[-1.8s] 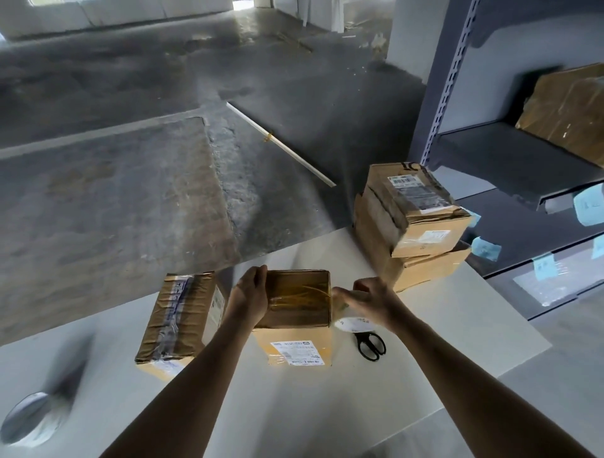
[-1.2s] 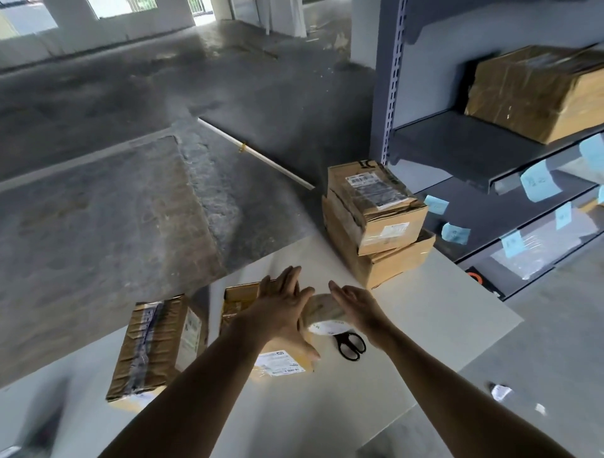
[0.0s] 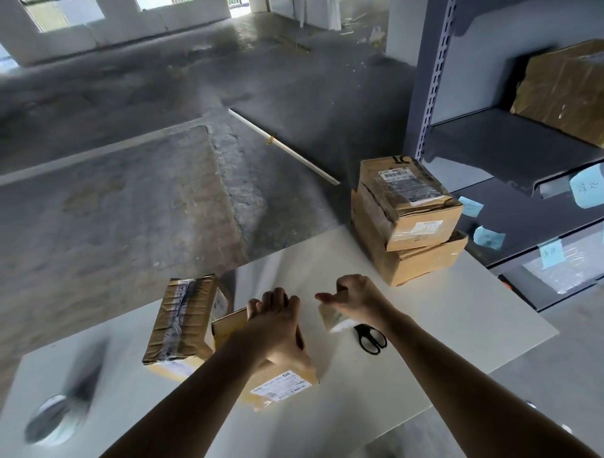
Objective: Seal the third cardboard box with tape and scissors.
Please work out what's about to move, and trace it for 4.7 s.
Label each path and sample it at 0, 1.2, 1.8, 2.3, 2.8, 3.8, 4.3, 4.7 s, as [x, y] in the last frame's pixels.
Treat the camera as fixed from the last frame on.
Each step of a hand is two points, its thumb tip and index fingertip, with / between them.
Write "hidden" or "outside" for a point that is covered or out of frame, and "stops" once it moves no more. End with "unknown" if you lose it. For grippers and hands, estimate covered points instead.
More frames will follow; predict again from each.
cardboard box with yellow tape: [264, 361] [279, 365] stops
black-handled scissors: [369, 337] [369, 337] [360, 327] [367, 332] [367, 389] [351, 375] [337, 366] [334, 359]
left hand: [309, 366]/[294, 313] [337, 297]/[337, 294] [329, 297]/[333, 291] stops
right hand: [316, 296]/[342, 302] [369, 283]/[367, 287] [370, 335]/[370, 324] [380, 350]/[377, 339] [355, 392]/[365, 397] [345, 376]/[338, 386] [329, 358]/[326, 374] [324, 353]/[321, 369]

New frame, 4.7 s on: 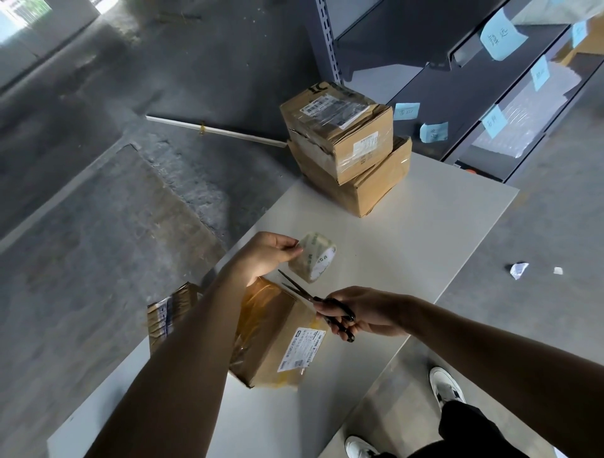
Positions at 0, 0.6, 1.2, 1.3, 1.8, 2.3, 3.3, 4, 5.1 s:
roll of clear tape: [312, 257] [307, 254] [299, 238] [298, 238] [311, 247] [326, 262] [330, 265] [335, 259] [368, 244]
black-handled scissors: [323, 307] [322, 303] [331, 308] [340, 301] [349, 281] [360, 292] stops
left hand: [303, 252]/[300, 244] [297, 249]/[296, 243] [290, 241]/[289, 235] [289, 242]/[289, 236] [302, 250]/[299, 239] [321, 256]/[327, 245] [310, 235]/[311, 235] [321, 235]/[316, 234] [300, 234]/[299, 234]
right hand: [313, 306]/[318, 320] [318, 315]/[317, 315] [326, 319]/[331, 319] [338, 315]/[345, 315] [365, 288]/[357, 283] [316, 271]/[319, 248] [326, 268]/[334, 275] [333, 263]/[343, 273] [331, 256]/[330, 261]

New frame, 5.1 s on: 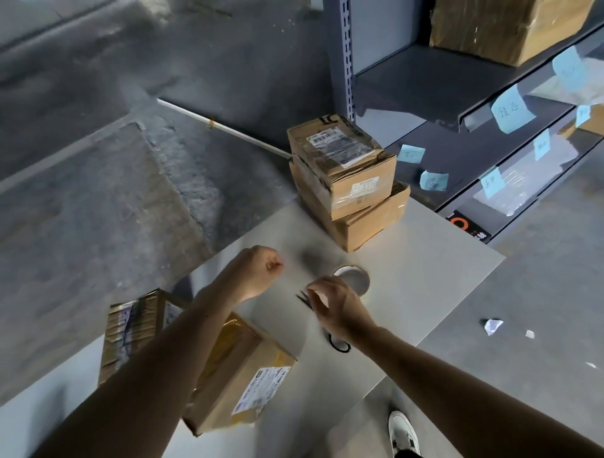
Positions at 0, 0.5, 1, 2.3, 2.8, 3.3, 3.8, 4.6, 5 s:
cardboard box with yellow tape: [241, 376] [230, 378] [236, 382] [234, 344] [225, 315] [207, 292] [225, 282] [220, 300] [222, 297]
left hand: [283, 264]/[282, 262] [233, 289]/[234, 301] [233, 292]/[236, 308] [210, 331]/[171, 284] [223, 328]/[179, 280] [159, 287]/[160, 257] [197, 327]/[198, 294] [208, 327]/[183, 269] [210, 327]/[210, 246]
right hand: [310, 292]/[307, 297] [236, 327]/[229, 311] [241, 335]/[245, 352] [249, 269]/[248, 296] [242, 239]/[239, 275] [233, 285]/[224, 272] [237, 284]/[235, 266] [236, 306]/[220, 227] [241, 326]/[212, 240]

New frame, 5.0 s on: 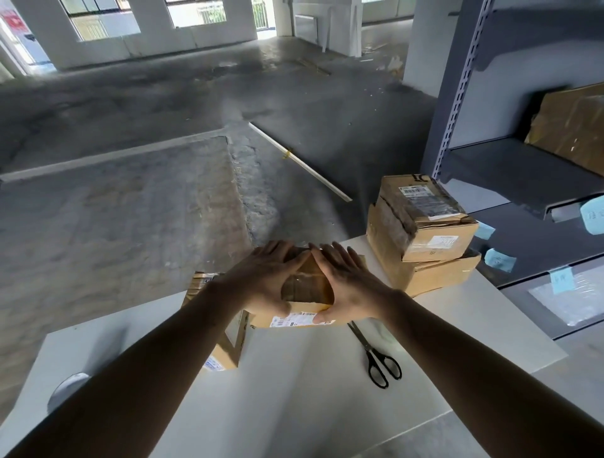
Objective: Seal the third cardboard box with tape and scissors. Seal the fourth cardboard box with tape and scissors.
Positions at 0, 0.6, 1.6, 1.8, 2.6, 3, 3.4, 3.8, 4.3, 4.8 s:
cardboard box with yellow tape: [304, 291] [313, 261] [312, 262] [315, 262] [355, 262] [359, 260] stops
ribbed cardboard box with blue-printed tape: [215, 321] [215, 321] [215, 321] [215, 321] [215, 321] [215, 321] [215, 321] [211, 320] [218, 321] [229, 319]
left hand: [292, 310]/[312, 246] [292, 258]/[269, 227] [295, 253]/[300, 258] [300, 249]/[307, 259] [350, 259]/[346, 264] [348, 259]/[336, 264] [308, 265]/[300, 262] [224, 286]/[226, 287] [191, 317]/[175, 304] [218, 325]/[200, 308]
right hand: [312, 320]/[311, 242] [316, 266]/[333, 243] [340, 264]/[326, 259] [342, 276]/[337, 270] [379, 264]/[385, 259] [383, 272]/[391, 258] [352, 272]/[353, 260] [281, 275]/[281, 284] [207, 310]/[228, 301] [209, 316]/[234, 293]

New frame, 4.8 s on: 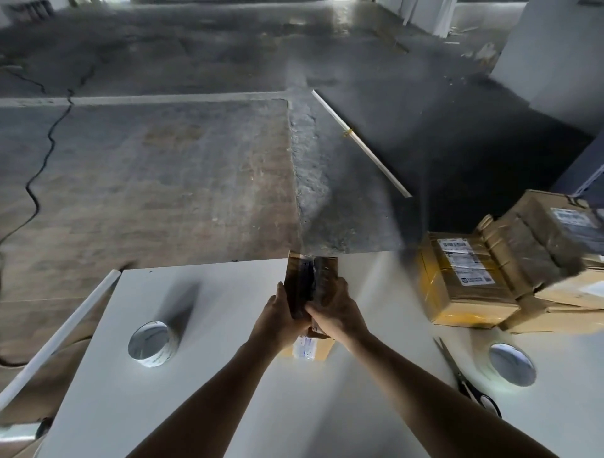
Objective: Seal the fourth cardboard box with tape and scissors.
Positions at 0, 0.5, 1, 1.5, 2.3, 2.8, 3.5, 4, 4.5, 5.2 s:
ribbed cardboard box with blue-printed tape: [310, 304] [354, 316] [375, 328] [375, 329] [365, 331] [362, 331] [366, 335] [372, 340] [371, 349] [378, 343]
left hand: [314, 314]/[291, 288] [364, 329]/[333, 286] [388, 345]/[355, 302] [390, 338]/[360, 299] [382, 321]/[343, 305] [381, 318]/[343, 302] [368, 322]/[333, 298] [395, 345]/[383, 288] [363, 362]/[378, 294] [383, 365]/[380, 303]
right hand: [308, 303]/[331, 283] [367, 305]/[379, 293] [409, 320]/[407, 325] [397, 328]/[403, 314] [389, 321]/[394, 312] [389, 323]/[393, 310] [376, 335]/[383, 294] [378, 367]/[383, 298] [384, 374]/[375, 303] [388, 359]/[382, 304]

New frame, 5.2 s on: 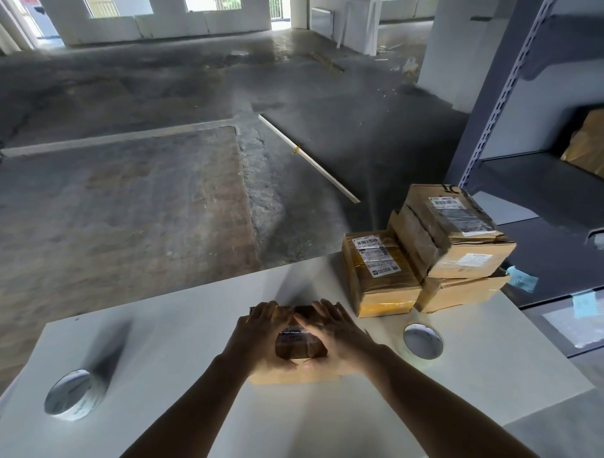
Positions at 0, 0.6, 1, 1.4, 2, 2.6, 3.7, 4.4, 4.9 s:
roll of clear tape: [422, 344] [422, 344] [422, 339] [400, 333] [339, 300] [279, 325] [300, 320] stops
left hand: [297, 366]/[294, 308] [342, 346]/[324, 293] [378, 341]/[370, 309] [381, 329]/[369, 292] [322, 283]/[322, 285] [252, 301]/[251, 309] [215, 317]/[219, 327] [232, 343]/[236, 353] [246, 347]/[250, 355]
right hand: [302, 360]/[294, 308] [387, 337]/[394, 328] [407, 351]/[408, 335] [399, 339]/[398, 330] [339, 305]/[340, 299] [273, 327]/[280, 325] [264, 320]/[299, 312] [264, 307]/[283, 313] [269, 310]/[292, 317]

